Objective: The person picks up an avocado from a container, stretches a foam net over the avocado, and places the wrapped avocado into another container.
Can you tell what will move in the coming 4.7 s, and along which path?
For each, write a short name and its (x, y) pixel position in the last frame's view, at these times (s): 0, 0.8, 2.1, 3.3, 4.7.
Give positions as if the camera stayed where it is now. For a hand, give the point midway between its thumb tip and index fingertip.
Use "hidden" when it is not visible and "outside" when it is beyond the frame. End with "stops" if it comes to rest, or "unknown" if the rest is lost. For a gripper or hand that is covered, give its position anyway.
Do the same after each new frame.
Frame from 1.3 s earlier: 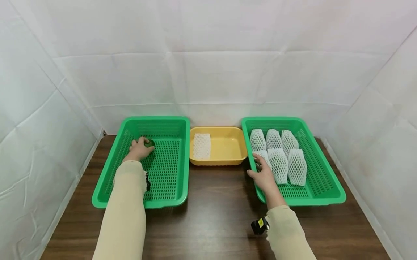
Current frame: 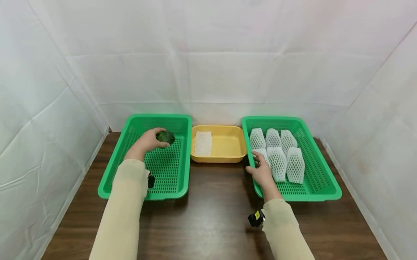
green avocado: (166, 137) (191, 140) (219, 167) (220, 176) (219, 181)
left hand: (171, 136) (196, 139) (223, 164) (222, 173) (191, 155)

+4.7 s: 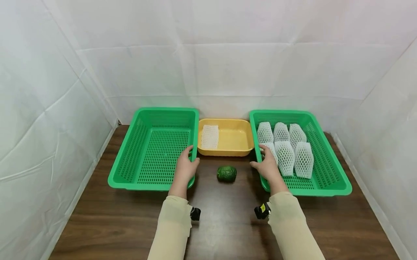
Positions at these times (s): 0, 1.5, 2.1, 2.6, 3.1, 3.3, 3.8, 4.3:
white foam net sleeve: (210, 136) (210, 135) (214, 133) (204, 146) (199, 151) (206, 147) (207, 148) (209, 148)
right hand: (255, 149) (217, 137) (223, 135) (214, 144) (208, 149) (214, 145) (210, 147) (221, 145)

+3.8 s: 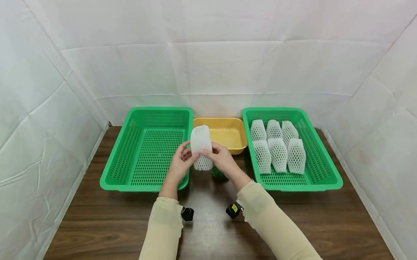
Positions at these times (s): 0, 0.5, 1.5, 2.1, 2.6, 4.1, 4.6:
green avocado: (220, 173) (220, 173) (219, 172) (234, 125) (227, 131) (216, 145) (214, 152)
white foam net sleeve: (201, 147) (204, 147) (199, 143) (205, 148) (207, 147) (213, 159) (213, 161)
left hand: (198, 147) (196, 148) (203, 146) (209, 149) (211, 150) (223, 146) (218, 146)
right hand: (204, 146) (215, 144) (222, 167) (235, 130) (234, 128) (223, 134) (219, 140)

